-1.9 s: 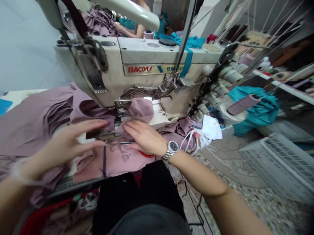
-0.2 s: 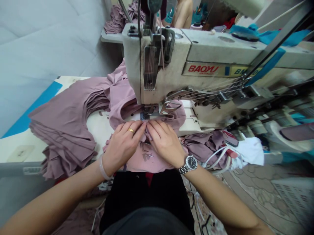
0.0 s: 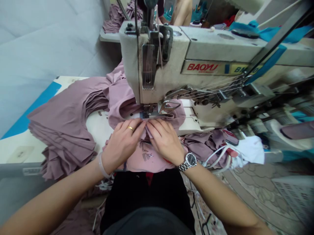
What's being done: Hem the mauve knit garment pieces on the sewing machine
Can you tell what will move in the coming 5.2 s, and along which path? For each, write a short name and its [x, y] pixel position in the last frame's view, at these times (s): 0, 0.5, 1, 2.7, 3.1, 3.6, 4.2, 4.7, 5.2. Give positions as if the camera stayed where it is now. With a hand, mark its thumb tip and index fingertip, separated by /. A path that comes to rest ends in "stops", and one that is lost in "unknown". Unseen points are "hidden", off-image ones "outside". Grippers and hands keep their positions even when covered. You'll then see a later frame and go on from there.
mauve knit garment piece: hidden hidden hidden hidden [102, 33] [115, 96] [121, 109] [110, 101] [115, 105]
left hand: [138, 133]/[146, 122] [139, 133]/[145, 126] [144, 131]/[145, 121] unknown
right hand: [151, 134]/[146, 123] [150, 132]/[146, 125] [149, 128]/[145, 120] unknown

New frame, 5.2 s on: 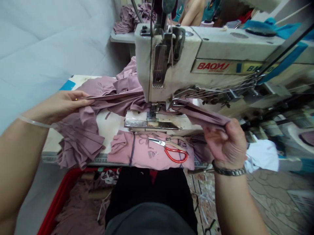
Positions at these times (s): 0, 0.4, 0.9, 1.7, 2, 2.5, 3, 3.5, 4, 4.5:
mauve knit garment piece: [125, 102] [130, 98] [132, 80] [134, 102] stops
left hand: [95, 100]/[93, 102] [121, 111]/[120, 115] [124, 77]/[127, 81] [140, 125]/[150, 120] [140, 135]/[149, 123] [144, 132]/[151, 121] [143, 131]/[151, 121] [145, 129]/[151, 119] [149, 131]/[152, 123] [152, 129]/[152, 117]
right hand: [230, 124]/[228, 128] [207, 114]/[204, 117] [214, 119]/[213, 123] [168, 129]/[159, 122] [156, 134]/[155, 129] [156, 131]/[150, 124] [155, 132]/[151, 124] [154, 128]/[153, 116] [154, 126]/[150, 121] [157, 125]/[152, 118]

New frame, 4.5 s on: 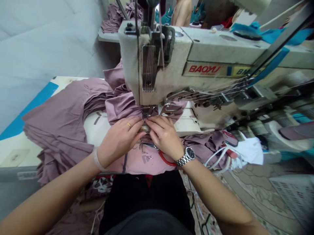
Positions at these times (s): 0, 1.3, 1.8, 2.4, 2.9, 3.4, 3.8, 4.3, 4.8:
mauve knit garment piece: hidden [119, 94] [108, 94] [122, 105] stops
left hand: [145, 134]/[144, 121] [129, 60]/[125, 62] [83, 83]/[87, 81] [101, 115]/[98, 115] [135, 138]/[142, 130] [137, 140]/[143, 132] [138, 138]/[145, 127] [139, 137]/[146, 125] [139, 134]/[145, 122]

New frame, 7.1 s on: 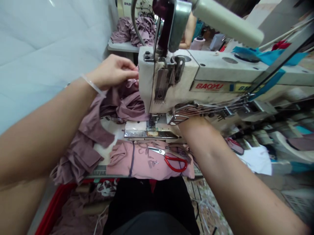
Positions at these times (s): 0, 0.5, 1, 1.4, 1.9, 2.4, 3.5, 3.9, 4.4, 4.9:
mauve knit garment piece: [115, 101] [124, 97] [114, 99] [129, 107] [133, 112] stops
left hand: [138, 71]/[134, 74] [148, 77]/[148, 72] [88, 92]/[87, 91] [107, 107]/[101, 112] [142, 138]/[153, 132] [146, 145]/[153, 135] [144, 141]/[152, 130] [146, 138]/[152, 128] [148, 140]/[152, 134] [151, 137]/[152, 127]

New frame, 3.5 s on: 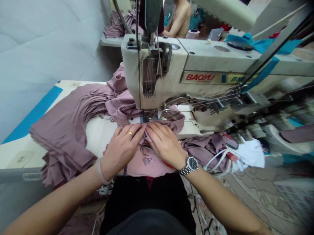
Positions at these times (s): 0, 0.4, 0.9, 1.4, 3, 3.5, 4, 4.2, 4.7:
mauve knit garment piece: hidden hidden hidden hidden [113, 92] [119, 108] [124, 115] stops
left hand: [138, 138]/[145, 127] [139, 135]/[145, 124] [141, 137]/[145, 131] [144, 133]/[145, 124] [124, 63]/[121, 69] [99, 116]/[97, 116] [110, 129]/[107, 126] [108, 136]/[107, 128] [93, 139]/[87, 132]
right hand: [150, 139]/[147, 127] [148, 135]/[146, 123] [149, 135]/[145, 129] [152, 131]/[146, 124] unknown

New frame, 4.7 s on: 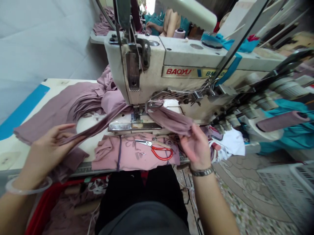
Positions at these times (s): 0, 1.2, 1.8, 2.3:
mauve knit garment piece: [113, 111] [115, 103] stops
left hand: [84, 136]/[77, 129] [126, 124]/[131, 117] [129, 133]/[136, 122] [132, 131]/[136, 120]
right hand: [194, 125]/[190, 123] [145, 130]/[143, 125] [140, 135]/[136, 123] [138, 131]/[137, 120]

